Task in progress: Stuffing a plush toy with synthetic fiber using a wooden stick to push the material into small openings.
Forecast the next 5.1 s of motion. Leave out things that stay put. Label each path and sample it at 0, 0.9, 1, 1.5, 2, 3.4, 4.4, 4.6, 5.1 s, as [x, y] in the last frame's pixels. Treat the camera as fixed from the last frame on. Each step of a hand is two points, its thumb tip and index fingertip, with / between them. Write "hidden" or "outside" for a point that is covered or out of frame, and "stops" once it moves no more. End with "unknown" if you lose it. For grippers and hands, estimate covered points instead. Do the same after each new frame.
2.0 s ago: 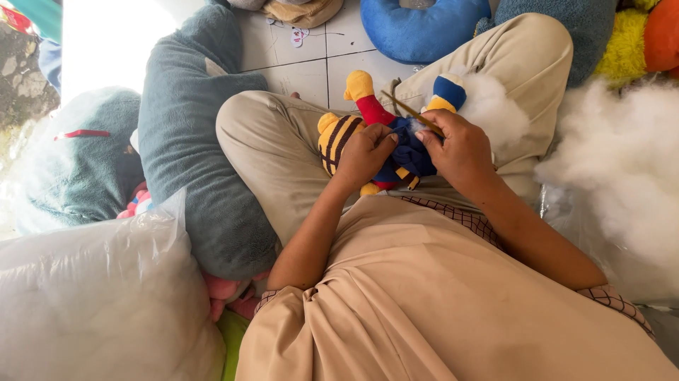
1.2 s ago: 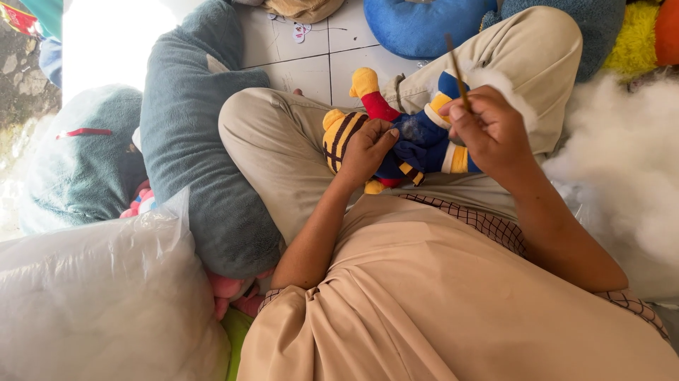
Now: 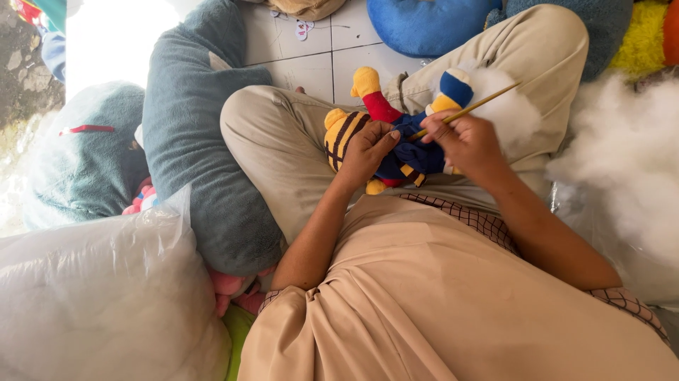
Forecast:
yellow striped plush toy in blue outfit: [402, 144] [402, 144] [402, 144] [402, 146] [406, 136] [390, 134] [390, 134] [390, 134] [404, 142]
thin wooden stick: [465, 111] [476, 103] [476, 104] [444, 122] [571, 88] [590, 86] [457, 116] [459, 108] [428, 117]
small tuft of white fiber: hidden hidden hidden hidden hidden [557, 89] [433, 131] [429, 135] [418, 123]
left hand: [396, 130]/[396, 136] [396, 129]/[396, 135] [396, 128]/[397, 135] [397, 130]/[397, 136] [402, 129]/[401, 128] [508, 118]/[496, 125] [442, 135]/[448, 93] [436, 138]/[438, 91] [406, 130]/[403, 131]
right hand: [430, 121]/[425, 124] [439, 110]/[434, 108] [437, 111]/[431, 111] [412, 129]/[407, 131] [555, 72]/[549, 85] [554, 91]/[556, 93] [438, 137]/[430, 114] [439, 130]/[439, 119] [425, 121]/[428, 118]

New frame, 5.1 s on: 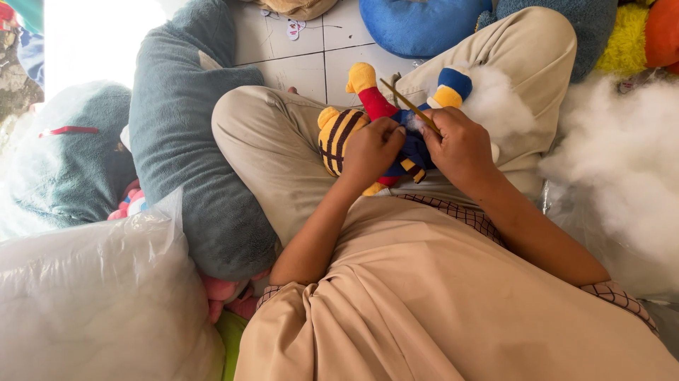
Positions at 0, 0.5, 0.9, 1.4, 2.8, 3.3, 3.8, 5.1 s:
thin wooden stick: [424, 119] [408, 136] [476, 92] [470, 105] [452, 108] [457, 110] [554, 87] [579, 92]
left hand: [402, 131]/[399, 132] [390, 134]/[392, 141] [388, 131]/[391, 138] [390, 132]/[393, 139] [393, 140]/[395, 145] [393, 140]/[394, 147] [446, 126]/[455, 105] [494, 120]/[486, 124]
right hand: [421, 122]/[424, 119] [418, 140]/[414, 141] [465, 96]/[450, 111] [437, 111]/[428, 111] [418, 120]/[414, 128] [422, 123]/[419, 138] [538, 107]/[541, 99] [542, 93]/[541, 96]

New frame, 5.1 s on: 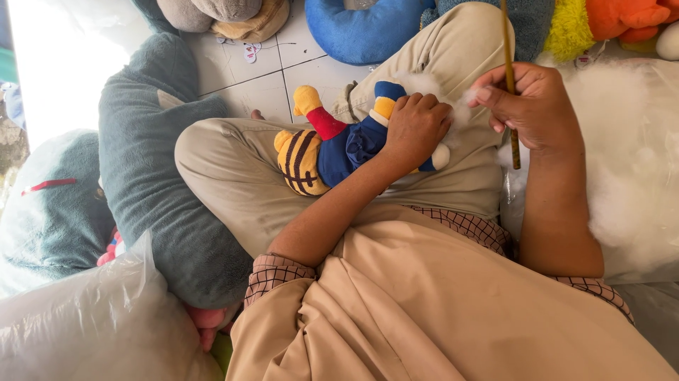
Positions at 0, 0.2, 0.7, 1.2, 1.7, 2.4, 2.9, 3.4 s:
thin wooden stick: [510, 83] [506, 85] [400, 117] [363, 140] [410, 115] [404, 110] [399, 103] [392, 92]
small tuft of white fiber: [465, 106] [468, 108] [382, 136] [370, 139] [359, 141] hidden hidden hidden
left hand: [447, 115]/[440, 120] [456, 126]/[453, 101] [357, 151]/[345, 154] [344, 144]/[349, 152] [341, 143]/[343, 157] [341, 144]/[346, 152] [343, 148]/[348, 156] [342, 149]/[344, 163]
right hand: [476, 89]/[477, 91] [480, 95]/[473, 94] [385, 133]/[381, 122] [366, 144]/[367, 144] [398, 107]/[386, 109] [374, 122]/[372, 126] [370, 117]/[367, 121] [363, 111]/[372, 111]

